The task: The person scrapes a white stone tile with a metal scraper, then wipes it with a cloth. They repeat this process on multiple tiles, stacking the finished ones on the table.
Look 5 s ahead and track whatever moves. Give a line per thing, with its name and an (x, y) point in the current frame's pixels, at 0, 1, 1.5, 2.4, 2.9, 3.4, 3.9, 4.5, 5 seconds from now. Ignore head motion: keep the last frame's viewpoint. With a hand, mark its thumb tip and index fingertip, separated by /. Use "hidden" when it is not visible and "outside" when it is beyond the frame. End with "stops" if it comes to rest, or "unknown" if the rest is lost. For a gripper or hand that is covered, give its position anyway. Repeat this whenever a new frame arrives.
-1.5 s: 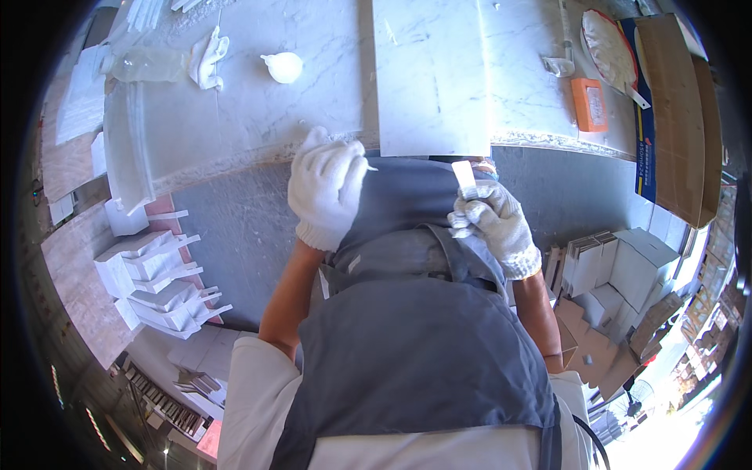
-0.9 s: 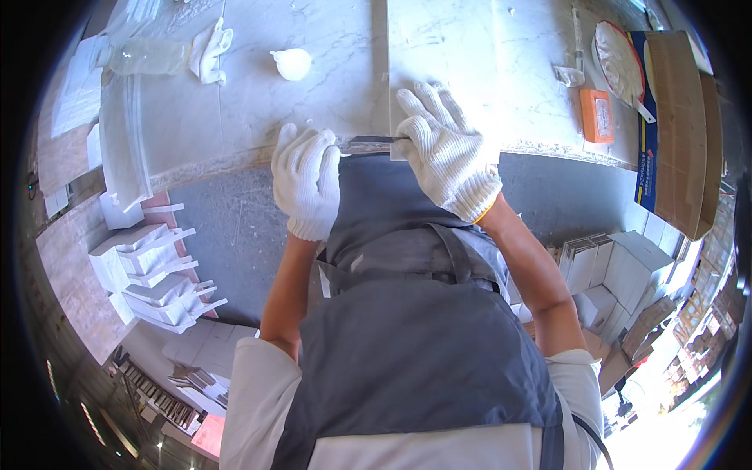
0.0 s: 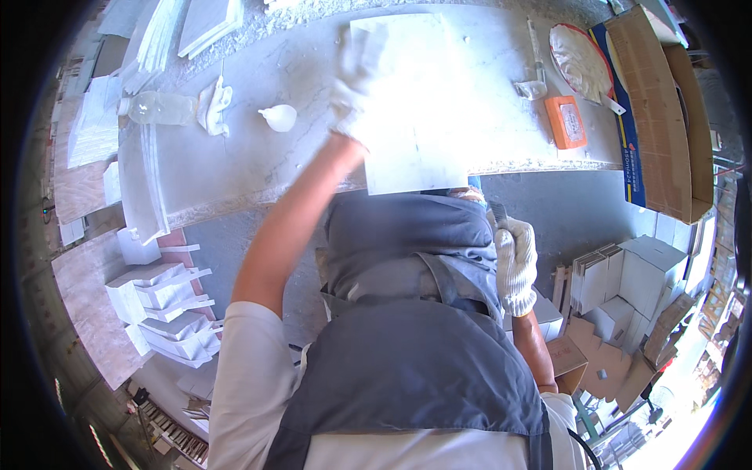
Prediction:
flat metal scraper blade: (498, 214) (528, 208) (432, 99) (392, 82) (385, 179) (459, 171) (476, 114) (492, 120) (493, 124)
flat metal scraper blade: (615, 106) (615, 106) (615, 106) (615, 106) (615, 106) (615, 106) (615, 106) (612, 97) (495, 125)
left hand: (418, 86)/(407, 43) (452, 253)/(472, 218) (421, 199)/(425, 169) (363, 170)/(355, 142) (344, 161)/(335, 138) (452, 186)/(445, 161) (470, 141)/(467, 144) (480, 132)/(474, 136) (487, 134)/(474, 144)
right hand: (502, 233)/(499, 226) (524, 225)/(519, 215) (453, 123)/(450, 101) (415, 95)/(404, 78) (413, 180)/(385, 165) (467, 175)/(468, 147) (571, 153)/(579, 140) (618, 115)/(613, 105) (495, 150)/(500, 132)

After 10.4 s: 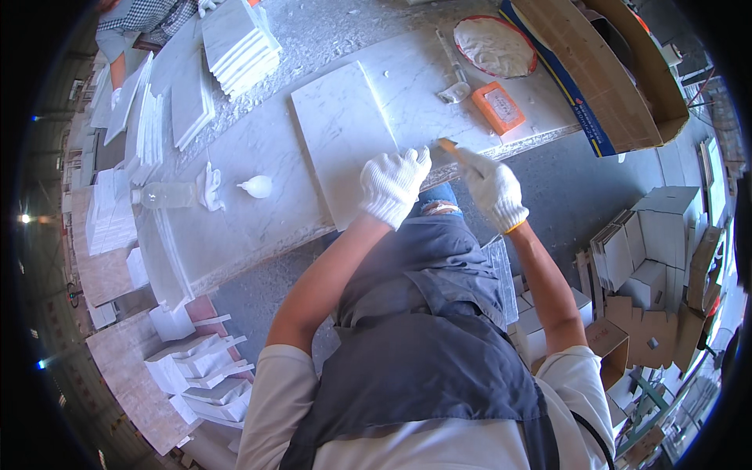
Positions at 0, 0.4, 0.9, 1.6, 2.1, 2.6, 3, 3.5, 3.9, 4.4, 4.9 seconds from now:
flat metal scraper blade: (432, 146) (431, 146) hidden hidden (466, 51) stops
flat metal scraper blade: (449, 147) (450, 155) (474, 147) (492, 189) (543, 136) (538, 74) (530, 74) (530, 76) (530, 78) (529, 78) (414, 134)
left hand: (408, 167)/(416, 154) (410, 166)/(412, 153) (422, 157)/(416, 150) (455, 49)/(443, 51) (415, 152)/(408, 123) (407, 177)/(403, 155) (408, 175)/(404, 156) (410, 175)/(404, 156) (412, 175)/(406, 155) (416, 177)/(411, 154) (441, 244)/(442, 226)
right hand: (461, 170)/(460, 153) (463, 172)/(464, 152) (483, 164)/(490, 144) (500, 210)/(491, 201) (552, 155)/(550, 144) (547, 85)/(548, 80) (538, 81)/(540, 78) (541, 83)/(537, 83) (539, 83)/(538, 81) (542, 87)/(539, 85) (432, 136)/(429, 132)

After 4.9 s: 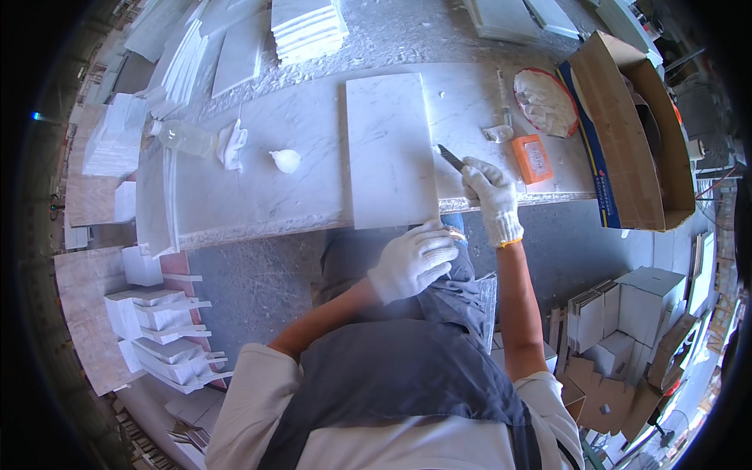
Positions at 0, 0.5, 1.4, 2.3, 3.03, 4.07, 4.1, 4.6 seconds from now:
flat metal scraper blade: (451, 159) (401, 142) (414, 176) (393, 149) (390, 150) (388, 169) stops
small white squeeze bottle: (286, 160) (286, 160) (285, 160) (320, 143) (320, 143) (333, 147) (334, 146) (342, 144)
left hand: (448, 267)/(454, 251) (407, 264)/(410, 250) (304, 161)/(281, 153) (338, 147)/(323, 138) (337, 146)/(321, 138) (340, 149)/(332, 135) stops
right hand: (467, 166)/(464, 160) (414, 151)/(418, 142) (421, 197)/(412, 185) (405, 165)/(404, 147) (399, 169)/(398, 150) (396, 194)/(394, 170) stops

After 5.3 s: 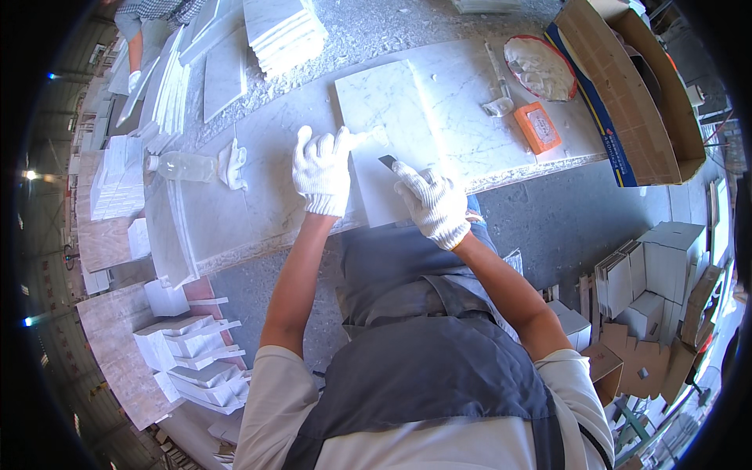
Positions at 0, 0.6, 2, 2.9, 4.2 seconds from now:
flat metal scraper blade: (389, 163) (389, 163) (411, 188) (442, 179) (549, 90)
small white squeeze bottle: (347, 142) (347, 142) (302, 158) stops
left hand: (337, 147)/(341, 132) (340, 148)/(345, 131) (312, 158)/(290, 151) (316, 157)/(305, 148) (314, 159)/(297, 151)
right hand: (403, 189)/(396, 165) (402, 189)/(396, 166) (417, 211)/(415, 184) (454, 201)/(450, 174) (550, 97)/(552, 89)

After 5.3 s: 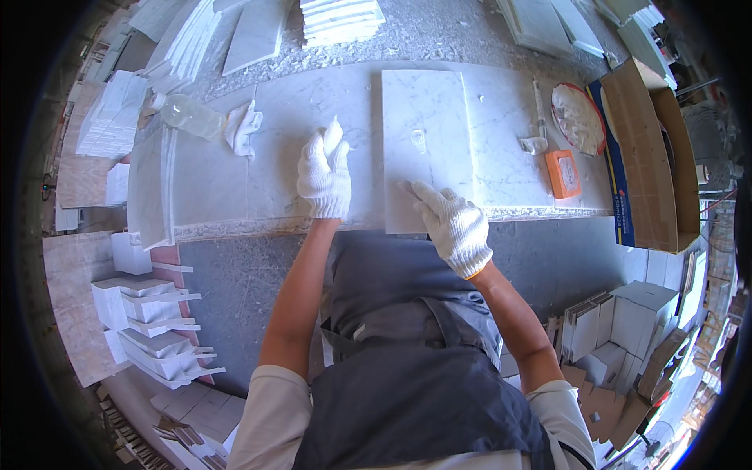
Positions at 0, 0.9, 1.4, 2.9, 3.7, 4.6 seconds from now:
flat metal scraper blade: (409, 189) (433, 168) (436, 166) (422, 194) (406, 178) (415, 190)
small white squeeze bottle: (331, 137) (334, 146) (333, 142) (336, 151) (340, 166) (339, 166)
left hand: (345, 144)/(323, 129) (342, 150)/(324, 136) (346, 144)/(328, 132) (350, 157)/(331, 145) (359, 173)/(334, 160) (354, 176)/(336, 156)
right hand: (427, 207)/(417, 184) (444, 189)/(436, 160) (438, 183)/(442, 161) (437, 213)/(436, 192) (419, 196)/(414, 176) (426, 213)/(423, 189)

